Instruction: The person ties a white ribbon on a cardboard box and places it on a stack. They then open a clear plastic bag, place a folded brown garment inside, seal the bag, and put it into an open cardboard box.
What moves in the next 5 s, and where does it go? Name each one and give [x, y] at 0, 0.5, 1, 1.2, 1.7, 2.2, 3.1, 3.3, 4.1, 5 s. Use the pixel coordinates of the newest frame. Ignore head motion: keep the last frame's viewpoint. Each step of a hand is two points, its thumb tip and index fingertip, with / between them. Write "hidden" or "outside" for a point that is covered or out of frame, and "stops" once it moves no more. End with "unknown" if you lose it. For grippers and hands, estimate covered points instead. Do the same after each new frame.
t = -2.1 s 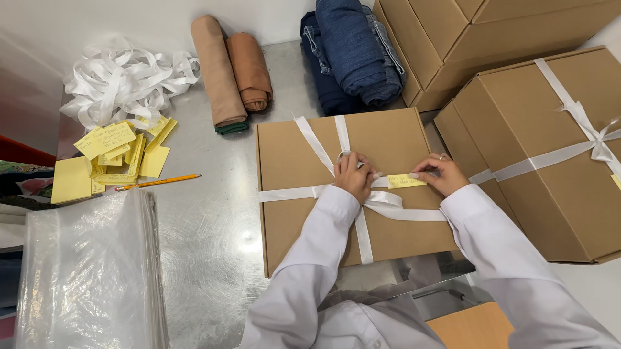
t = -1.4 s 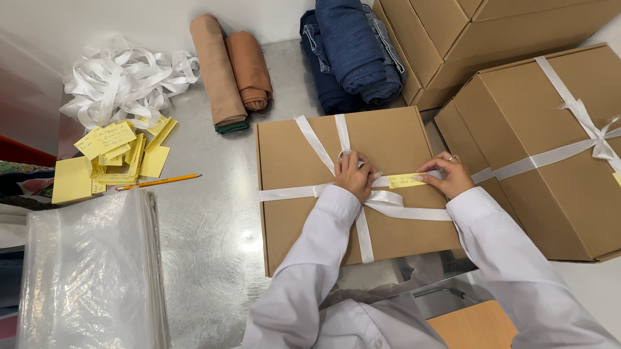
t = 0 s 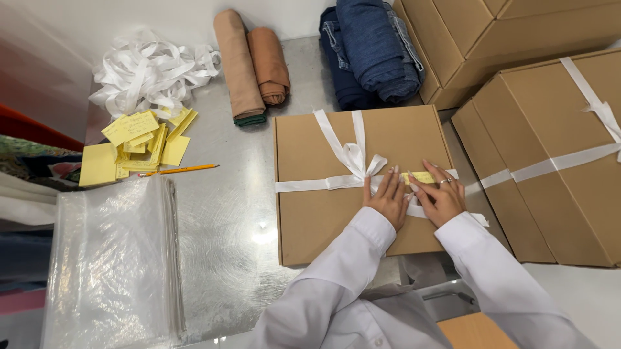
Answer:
cardboard box tied with white ribbon: [363, 182] [363, 182] [363, 182] [363, 182] [363, 182] [363, 182] [377, 199] [398, 207] outside outside
yellow handwritten note: [418, 178] [419, 179] [418, 181] [419, 183] [423, 182] [423, 182] [436, 196] [465, 205] outside outside
left hand: [410, 196]/[403, 179] [412, 207]/[405, 181] [396, 205]/[399, 186] [399, 204]/[402, 185] [407, 204]/[410, 190] [366, 195]/[366, 182] [311, 214]/[290, 197] [325, 228]/[302, 209] [534, 170]/[517, 144] [578, 156]/[545, 129]
right hand: [416, 190]/[408, 180] [415, 192]/[410, 184] [411, 197]/[408, 192] [413, 197]/[409, 193] [442, 184]/[440, 183] [463, 180]/[471, 169] [458, 203]/[446, 204] [493, 212]/[476, 213] outside outside

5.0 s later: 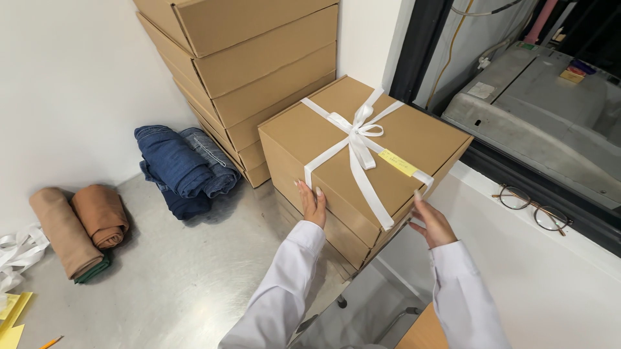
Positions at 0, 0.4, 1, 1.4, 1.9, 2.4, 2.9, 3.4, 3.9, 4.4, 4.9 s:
cardboard box tied with white ribbon: [364, 153] [365, 156] [356, 123] [356, 123] [356, 123] [356, 123] [356, 123] [356, 123] hidden hidden hidden
left hand: [320, 190]/[302, 179] [342, 208]/[320, 196] [310, 253]/[300, 239] [218, 320]/[228, 307] outside outside outside outside outside [155, 333]/[148, 327] [147, 338]/[133, 338]
right hand: [414, 188]/[415, 196] [383, 220]/[418, 197] [402, 242]/[411, 218] [317, 252]/[318, 237] [181, 274]/[180, 264] [139, 301]/[142, 294] [179, 269]/[178, 266] [172, 269]/[170, 267] [158, 289]/[154, 290] [136, 335]/[137, 331] [144, 325]/[146, 323]

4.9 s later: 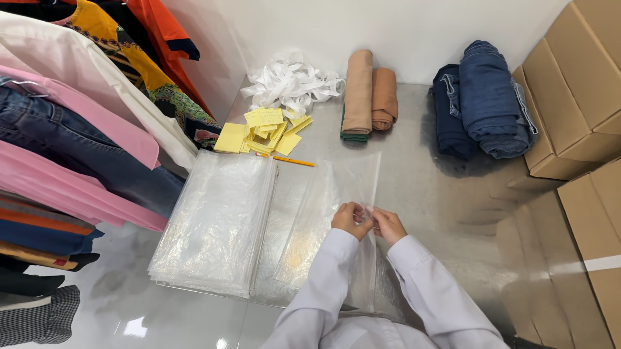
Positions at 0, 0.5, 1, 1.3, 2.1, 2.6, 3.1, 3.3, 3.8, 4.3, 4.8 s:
clear plastic zip bag: [332, 221] [369, 226] [366, 231] [366, 234] [345, 220] [358, 219] [351, 221] [351, 216] [336, 229] [343, 225] [309, 232]
left hand: [372, 222]/[362, 212] [325, 201]/[305, 199] [343, 215]/[339, 214] [354, 211]/[349, 211] [356, 209]/[355, 210] [335, 196]/[337, 193] [357, 203]/[351, 198] [362, 204]/[355, 199] [369, 203]/[370, 204] [291, 204]/[298, 198] [241, 213]/[242, 210]
right hand: [369, 209]/[364, 207] [395, 201]/[395, 191] [394, 222]/[400, 213] [383, 224]/[388, 215] [383, 207]/[388, 208] [406, 202]/[413, 202] [388, 189]/[386, 190] [360, 172]/[364, 170] [373, 196]/[388, 178] [392, 205]/[387, 197] [392, 201]/[390, 195]

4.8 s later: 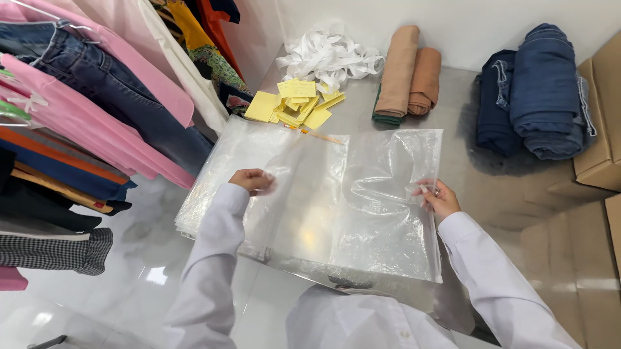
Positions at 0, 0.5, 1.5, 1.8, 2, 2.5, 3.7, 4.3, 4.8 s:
clear plastic zip bag: [335, 204] [322, 199] [321, 191] [323, 188] [321, 189] [321, 188] [314, 186] [318, 186] [321, 185]
left hand: [271, 177]/[271, 175] [297, 172]/[285, 153] [407, 188]/[406, 186] [412, 195]/[409, 186] [407, 193]/[407, 186] [413, 210]/[414, 195] [382, 218]/[382, 216] [392, 201]/[392, 203] [392, 195]/[400, 195]
right hand: [423, 186]/[421, 180] [413, 189]/[408, 187] [409, 204]/[413, 195] [413, 199]/[416, 194] [410, 207]/[413, 202] [408, 218]/[408, 225] [392, 203]/[390, 212] [399, 206]/[398, 216] [405, 210]/[416, 202]

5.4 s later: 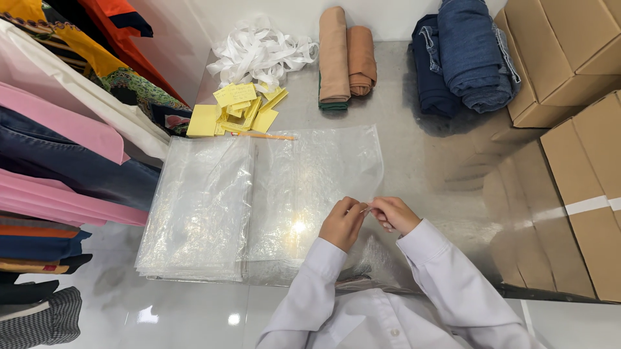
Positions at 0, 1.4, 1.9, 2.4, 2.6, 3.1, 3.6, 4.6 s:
left hand: [364, 213]/[365, 210] [366, 201]/[368, 205] [361, 207]/[359, 209] [365, 207]/[358, 213] [363, 208]/[355, 215] [377, 206]/[370, 208] [370, 210]/[359, 213] [334, 191]/[334, 208]
right hand: [369, 202]/[374, 215] [367, 197]/[372, 205] [361, 204]/[369, 209] [359, 202]/[366, 208] [355, 203]/[363, 209] [371, 201]/[380, 206] [360, 203]/[368, 209] [328, 203]/[334, 201]

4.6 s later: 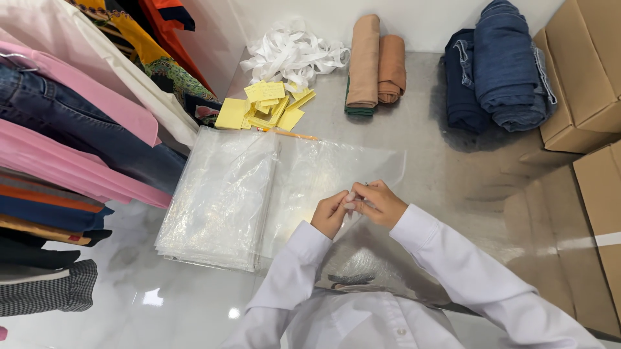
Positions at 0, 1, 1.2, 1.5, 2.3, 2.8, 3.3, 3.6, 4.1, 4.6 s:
clear plastic zip bag: [301, 199] [330, 197] [334, 203] [333, 203] [339, 207] [346, 213] [358, 206] [352, 207] [348, 193] [325, 177]
left hand: [354, 195]/[351, 212] [323, 219]/[322, 231] [348, 215]/[348, 224] [381, 221]/[377, 221] [414, 199]/[407, 202] [398, 139]/[394, 140] [342, 123]/[340, 127] [359, 140]/[354, 136] [298, 187]/[279, 174] [259, 166]/[261, 137]
right hand: [347, 205]/[352, 205] [432, 169]/[433, 171] [420, 172]/[417, 177] [408, 174]/[407, 178] [411, 166]/[411, 166] [415, 177]/[417, 184] [466, 225]/[472, 233] [418, 214]/[422, 195] [436, 180]/[431, 178] [411, 171]/[408, 167]

